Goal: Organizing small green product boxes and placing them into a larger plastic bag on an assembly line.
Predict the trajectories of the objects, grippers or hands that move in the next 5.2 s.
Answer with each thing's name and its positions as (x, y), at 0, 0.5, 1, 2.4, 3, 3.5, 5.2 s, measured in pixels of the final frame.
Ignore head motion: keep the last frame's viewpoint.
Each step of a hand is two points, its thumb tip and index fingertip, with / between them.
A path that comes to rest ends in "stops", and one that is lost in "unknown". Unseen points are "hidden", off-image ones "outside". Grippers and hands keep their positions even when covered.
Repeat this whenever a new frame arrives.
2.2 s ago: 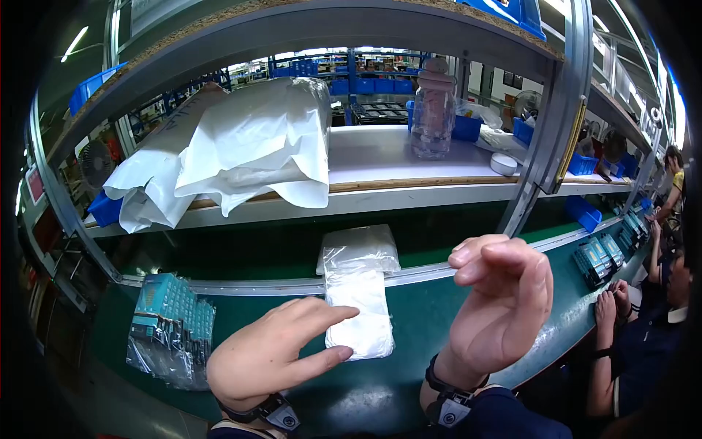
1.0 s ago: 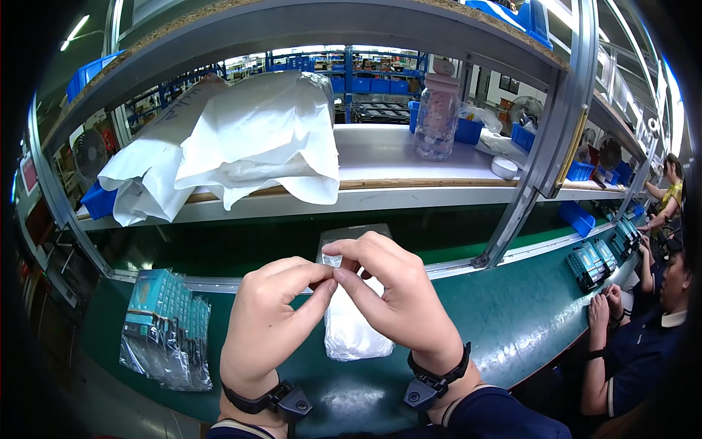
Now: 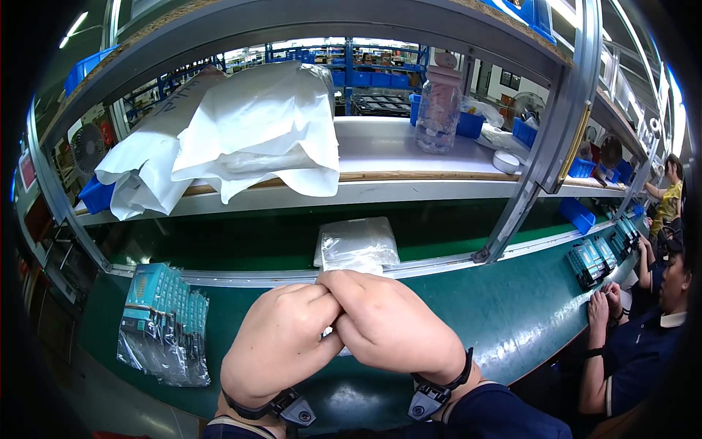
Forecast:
left hand: (339, 329)/(336, 316) (351, 327)/(348, 306) (350, 332)/(344, 306) (336, 285)/(338, 266) (334, 294)/(328, 286) (327, 423)/(324, 389) (362, 437)/(366, 420)
right hand: (346, 314)/(326, 288) (350, 312)/(342, 286) (347, 316)/(335, 283) (341, 277)/(334, 252) (345, 291)/(342, 277) (349, 399)/(332, 391) outside/(367, 438)

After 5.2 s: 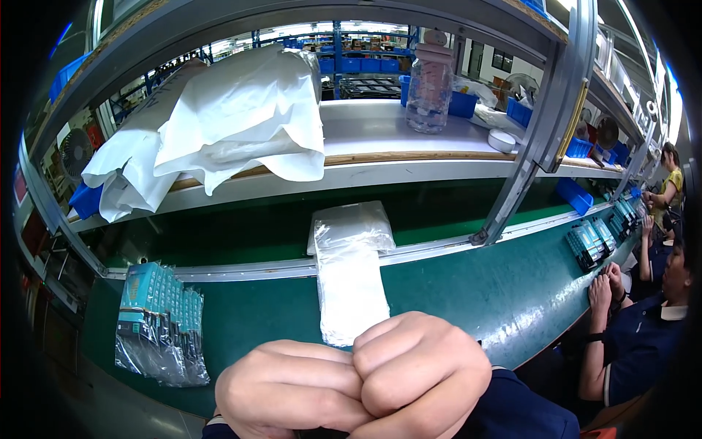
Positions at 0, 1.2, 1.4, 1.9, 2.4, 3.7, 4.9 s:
left hand: (359, 438)/(362, 420) outside/(365, 421) outside/(361, 412) outside/(368, 420) outside/(366, 418) (366, 437)/(358, 407) (317, 268)/(348, 288)
right hand: outside outside/(356, 426) (365, 426)/(353, 419) outside/(389, 418) outside/(390, 425) outside/(383, 412) (326, 266)/(335, 289)

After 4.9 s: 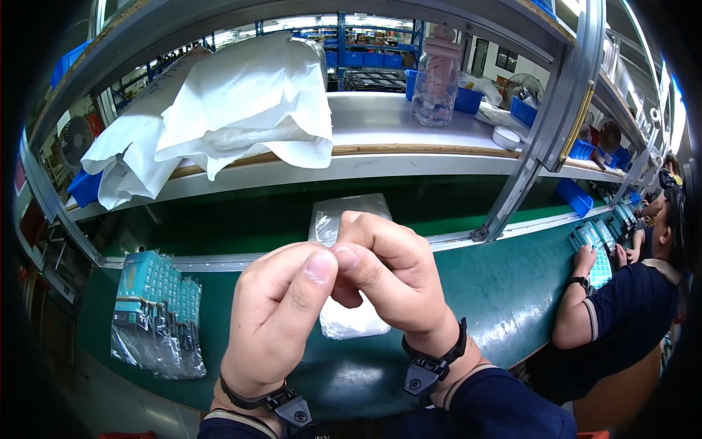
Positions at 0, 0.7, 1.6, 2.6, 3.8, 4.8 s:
left hand: (324, 258)/(353, 280) (343, 272)/(349, 294) (339, 283)/(339, 279) (342, 289)/(336, 285) (333, 304)/(346, 284) (345, 309)/(360, 287)
right hand: (332, 256)/(339, 281) (339, 243)/(350, 282) (320, 267)/(340, 263) (317, 268)/(345, 267) (316, 276)/(344, 277) (325, 280)/(352, 280)

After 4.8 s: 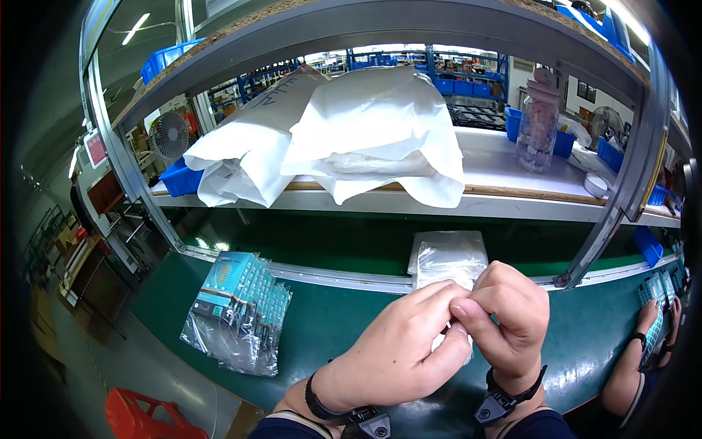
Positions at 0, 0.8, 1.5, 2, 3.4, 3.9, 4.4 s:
left hand: (453, 336)/(469, 318) (444, 316)/(448, 299) (452, 315)/(460, 281) (416, 301)/(418, 284) outside outside outside
right hand: (442, 308)/(465, 311) (439, 289)/(463, 299) (443, 289)/(470, 299) (633, 382)/(607, 323) unknown

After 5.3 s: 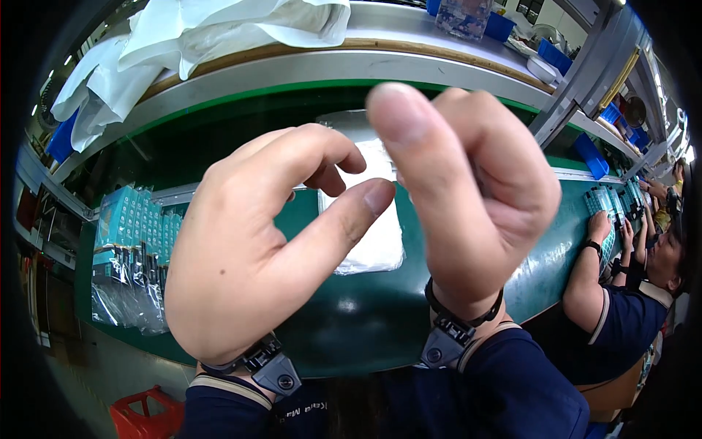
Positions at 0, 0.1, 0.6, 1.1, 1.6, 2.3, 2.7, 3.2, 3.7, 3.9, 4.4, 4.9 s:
left hand: (366, 204)/(356, 166) (350, 218)/(345, 183) (347, 209)/(334, 201) (326, 191)/(318, 192) (293, 178)/(296, 207) (305, 180)/(306, 163) (296, 174)/(306, 157) (322, 197)/(326, 198) (325, 197)/(319, 170) (322, 194)/(317, 170) (325, 199)/(324, 171) (327, 210)/(325, 173)
right hand: (384, 120)/(411, 171) (317, 132)/(350, 160) (314, 151)/(330, 163) (355, 160)/(366, 167) (428, 161)/(424, 176) (388, 178)/(388, 162) (389, 195)/(378, 182) (407, 199)/(394, 198) (403, 184)/(395, 169) (401, 183)/(394, 166) (395, 185)/(386, 169) (392, 180)/(391, 168)

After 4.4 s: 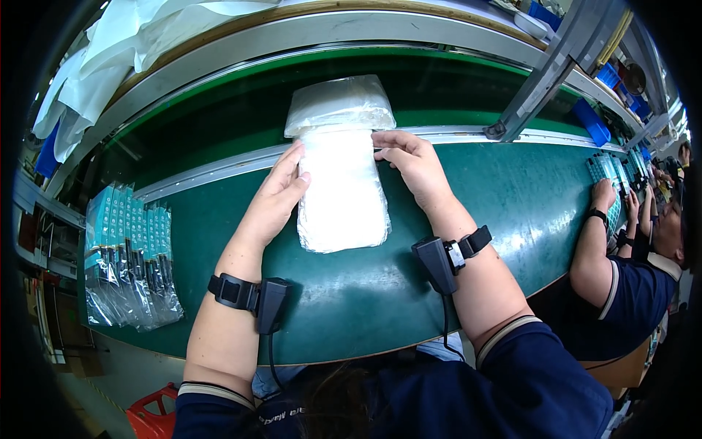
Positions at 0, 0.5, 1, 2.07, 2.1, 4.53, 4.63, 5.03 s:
left hand: (306, 173)/(306, 144) (311, 185)/(306, 146) (314, 188)/(307, 150) (324, 190)/(324, 166) (325, 189)/(325, 165) unknown
right hand: (382, 152)/(372, 136) (378, 148)/(378, 135) (379, 152)/(376, 147) (346, 198)/(344, 164) (347, 198)/(345, 164) (347, 195)/(345, 162) (347, 195)/(345, 162) (363, 169)/(360, 149)

